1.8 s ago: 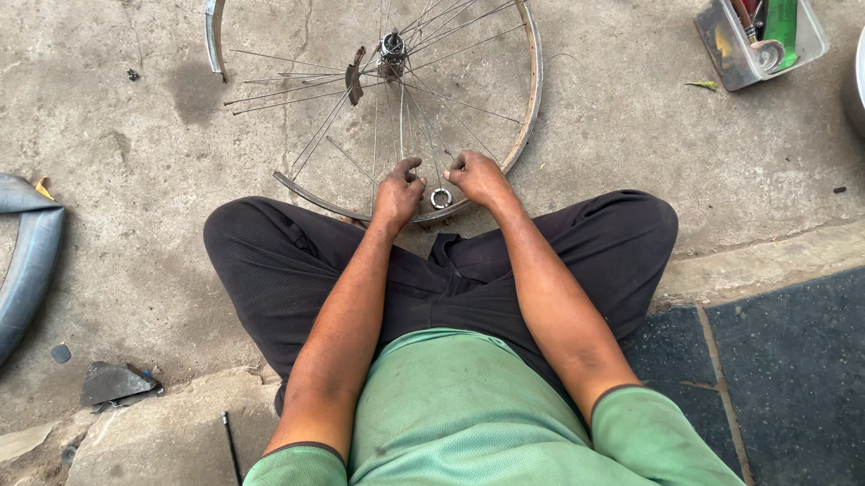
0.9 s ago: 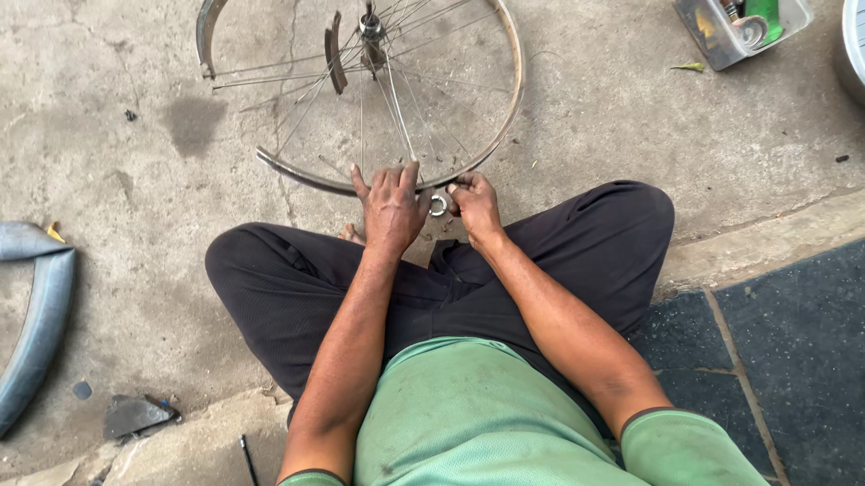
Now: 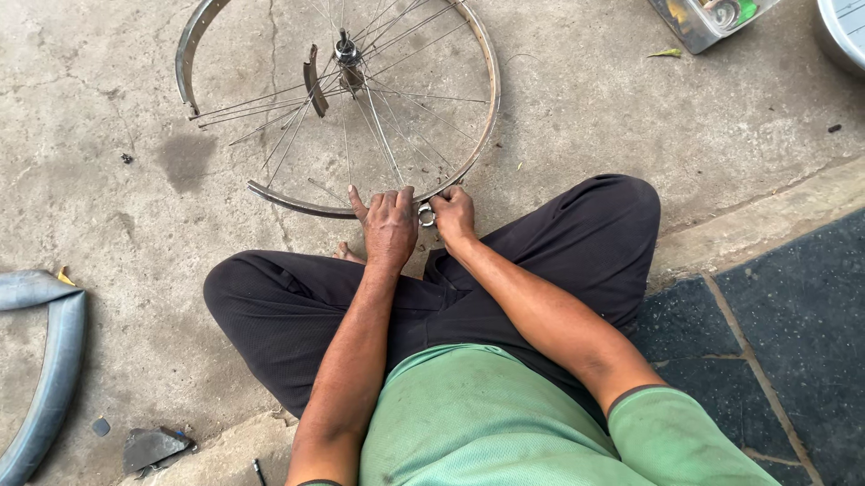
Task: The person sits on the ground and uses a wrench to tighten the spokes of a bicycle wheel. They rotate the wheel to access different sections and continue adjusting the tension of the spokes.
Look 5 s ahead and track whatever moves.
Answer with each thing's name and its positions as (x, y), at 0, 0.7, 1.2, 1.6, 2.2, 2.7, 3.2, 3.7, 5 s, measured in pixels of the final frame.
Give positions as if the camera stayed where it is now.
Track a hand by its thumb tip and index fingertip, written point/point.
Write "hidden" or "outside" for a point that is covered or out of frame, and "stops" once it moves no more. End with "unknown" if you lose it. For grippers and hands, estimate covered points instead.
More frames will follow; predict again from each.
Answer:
round metal spoke wrench: (426, 216) (429, 216) (431, 216) (437, 224) (441, 196) (439, 196) (444, 191) stops
left hand: (411, 203)/(411, 191) (415, 204)/(400, 190) (413, 202)/(392, 208) (390, 208)/(382, 188) (411, 208)/(394, 189) (415, 210)/(409, 193) (420, 212)/(416, 186) (428, 219)/(411, 194) (425, 212)/(421, 211)
right hand: (432, 198)/(435, 201) (431, 222)/(439, 223) (429, 215)/(451, 215) (444, 221)/(452, 216) (442, 194)/(438, 188) (439, 190)/(437, 186) (443, 186)/(439, 183) (442, 184)/(438, 178) (442, 191)/(437, 182)

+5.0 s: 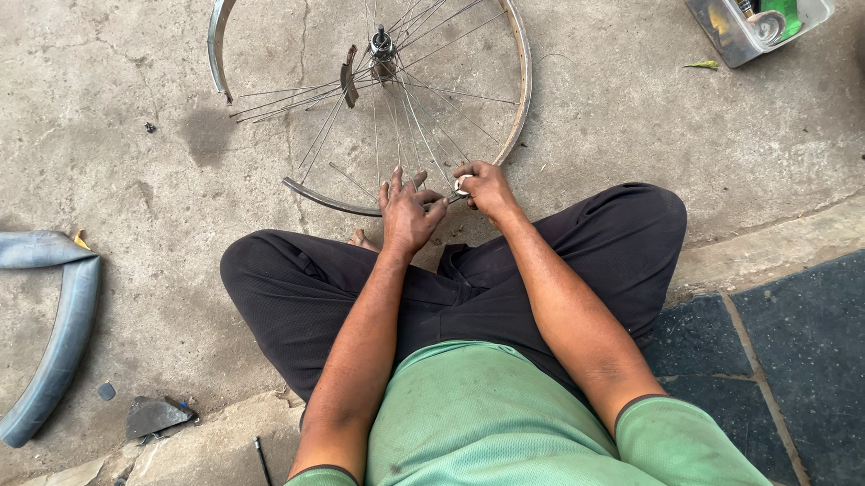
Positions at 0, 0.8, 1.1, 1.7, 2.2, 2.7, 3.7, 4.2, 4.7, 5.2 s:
broken spoked bicycle wheel: (380, 66) (382, 63) (377, 63) (372, 63) (369, 63) (367, 56) (362, 55) (381, 72) (375, 66) (379, 63)
round metal spoke wrench: (464, 185) (433, 239) (429, 232) (474, 173) (456, 172) (451, 173) (468, 204) (467, 209) (467, 215) (472, 216)
left hand: (444, 204)/(439, 203) (422, 187)/(399, 161) (418, 190)/(416, 166) (431, 198)/(421, 198) (435, 197)/(425, 196) (434, 196)/(422, 196) (430, 186)/(426, 172) (430, 194)/(419, 179) stops
right hand: (462, 185)/(457, 175) (431, 233)/(426, 201) (425, 229)/(417, 215) (470, 169)/(466, 162) (451, 168)/(452, 160) (447, 172)/(447, 163) (464, 187)/(462, 185) (480, 186)/(487, 180) (462, 207)/(451, 185) (462, 210)/(453, 180)

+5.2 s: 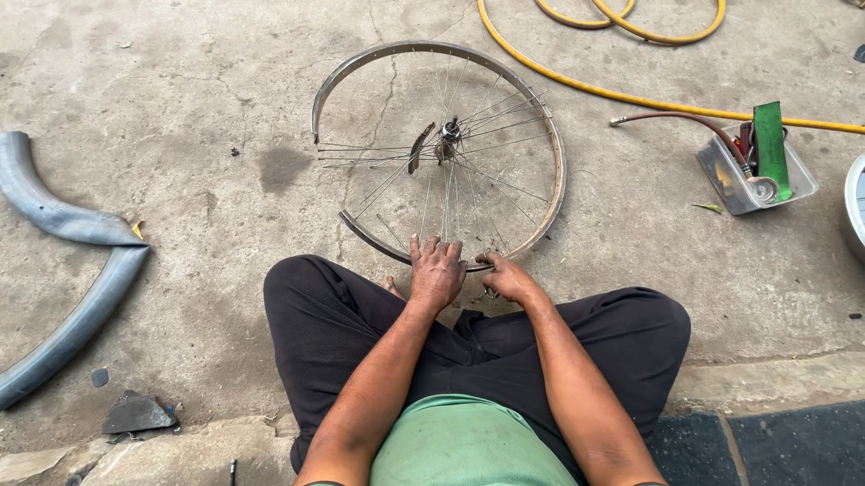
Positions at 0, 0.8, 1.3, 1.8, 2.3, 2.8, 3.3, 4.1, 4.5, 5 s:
broken spoked bicycle wheel: (443, 149) (456, 147) (442, 147) (444, 159) (440, 165) stops
round metal spoke wrench: (491, 289) (506, 278) (487, 274) (470, 265) (464, 270) (457, 273) (460, 271) (462, 264) (471, 266) (478, 240)
left hand: (458, 264)/(453, 242) (467, 264)/(465, 245) (472, 280)/(469, 262) (464, 281)/(461, 240) (466, 287)/(464, 239) (464, 290)/(461, 240) (461, 288)/(460, 241) (459, 284)/(456, 241) (460, 278)/(460, 246) (459, 275)/(459, 248)
right hand: (484, 281)/(480, 255) (499, 266)/(503, 271) (481, 265)/(481, 263) (478, 256)/(479, 256) (469, 262)/(471, 264) (465, 273)/(470, 271) (465, 272)/(465, 267) (462, 274)/(467, 266) (467, 277)/(475, 272) (485, 235)/(483, 238)

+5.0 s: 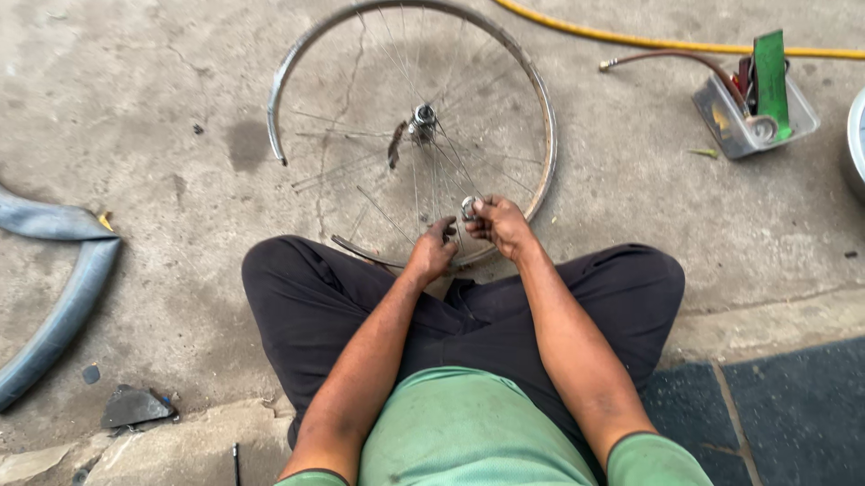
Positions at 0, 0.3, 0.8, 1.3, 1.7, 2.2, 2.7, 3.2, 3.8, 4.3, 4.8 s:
round metal spoke wrench: (469, 208) (471, 207) (489, 203) (459, 225) (461, 241) (459, 242) (461, 242) (464, 243) (459, 244) hidden hidden
left hand: (452, 245)/(451, 217) (453, 245)/(453, 219) (455, 243)/(453, 221) (454, 229)/(458, 235) (452, 231)/(452, 237) (452, 230)/(452, 232) (453, 229)/(452, 231) (451, 226)/(451, 227) (450, 224)/(450, 224) (452, 224)/(451, 220) (461, 234)/(437, 204)
right hand: (476, 202)/(475, 205) (478, 198)/(477, 202) (486, 199)/(473, 198) (464, 220)/(456, 214) (460, 231)/(458, 230) (463, 240)/(466, 236) (457, 241)/(463, 241) (459, 243)/(466, 242) (452, 246)/(468, 246) (456, 241)/(463, 231) (464, 245)/(478, 244)

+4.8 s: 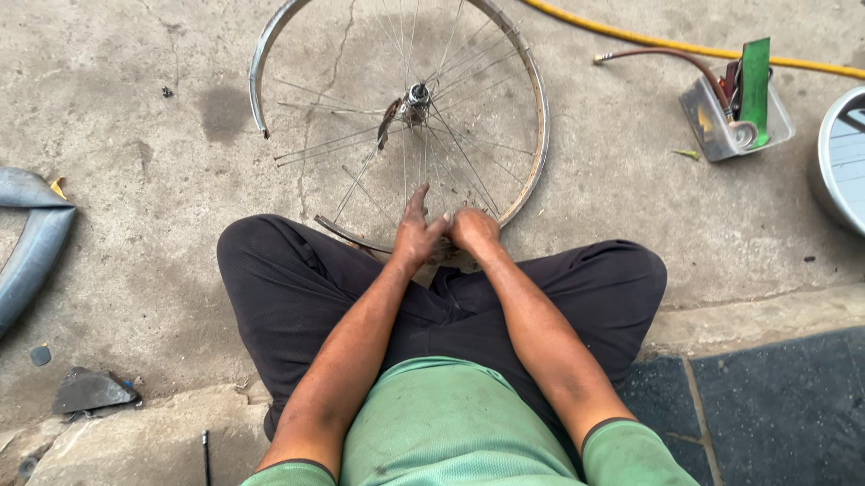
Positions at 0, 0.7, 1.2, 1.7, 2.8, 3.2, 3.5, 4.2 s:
broken spoked bicycle wheel: (409, 113) (411, 111) (417, 110) (425, 124) (426, 112) (419, 107) (427, 109) (440, 103)
left hand: (448, 216)/(424, 184) (437, 219)/(408, 177) (444, 221)/(415, 180) (428, 231)/(430, 215) (452, 242)/(423, 228) (440, 234)/(423, 220) (445, 239)/(435, 224) (451, 236)/(436, 203)
right hand: (447, 227)/(462, 227) (441, 221)/(448, 213) (450, 226)/(464, 226) (441, 231)/(450, 232) (446, 221)/(441, 219) (432, 222)/(427, 211) (439, 230)/(425, 225) (452, 218)/(458, 216)

